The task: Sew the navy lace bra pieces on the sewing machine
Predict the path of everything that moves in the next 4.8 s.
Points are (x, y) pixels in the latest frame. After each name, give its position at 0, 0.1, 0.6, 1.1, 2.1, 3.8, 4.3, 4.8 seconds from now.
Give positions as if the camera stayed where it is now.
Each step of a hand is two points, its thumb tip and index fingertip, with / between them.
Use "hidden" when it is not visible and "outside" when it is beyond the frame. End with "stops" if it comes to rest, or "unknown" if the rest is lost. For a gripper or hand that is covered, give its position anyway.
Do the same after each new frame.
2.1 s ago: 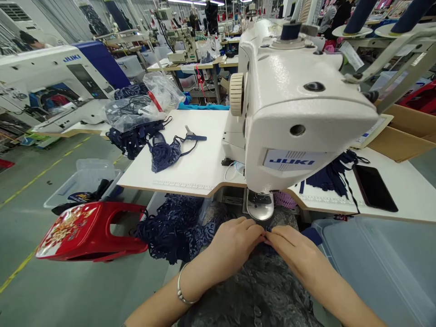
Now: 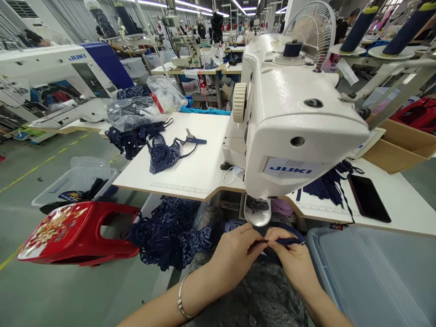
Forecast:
navy lace bra: (268, 238) (270, 239) (267, 238) (269, 234) (267, 233) (259, 234) (247, 244) (229, 241)
left hand: (264, 241)/(263, 244) (264, 235)/(263, 236) (260, 233)/(267, 221) (257, 228)/(265, 216) (262, 223)/(264, 206) (237, 224)/(231, 206) (211, 227)/(208, 221) (214, 246)/(211, 243)
right hand: (268, 237)/(269, 243) (267, 228)/(267, 233) (262, 209)/(266, 204) (269, 196)/(267, 198) (266, 188)/(265, 190) (284, 204)/(276, 209) unknown

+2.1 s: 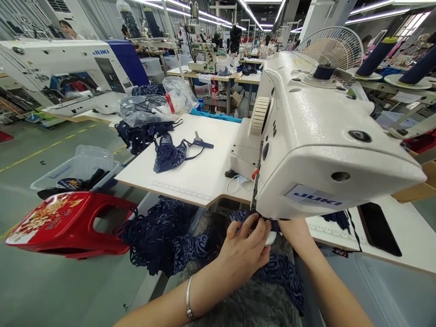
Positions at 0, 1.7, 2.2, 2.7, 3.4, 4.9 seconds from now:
navy lace bra: (271, 254) (261, 253) (245, 260) (226, 253) (264, 257) (276, 243)
left hand: (266, 242)/(271, 224) (237, 237)/(233, 218) (208, 236)/(206, 229) (210, 257)/(207, 254) (245, 228)/(246, 236) (252, 246)/(268, 235)
right hand: (274, 204)/(272, 206) (294, 226)/(283, 229) unknown

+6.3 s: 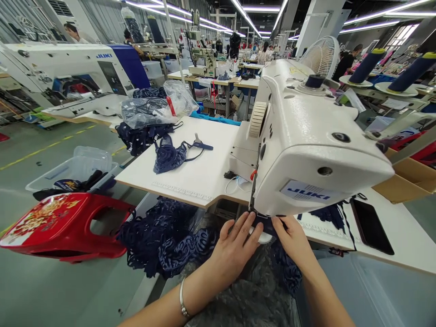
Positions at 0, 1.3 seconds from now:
navy lace bra: (272, 238) (244, 244)
left hand: (257, 241)/(261, 225) (212, 212)/(219, 204)
right hand: (273, 216)/(270, 223) (272, 228)/(267, 231)

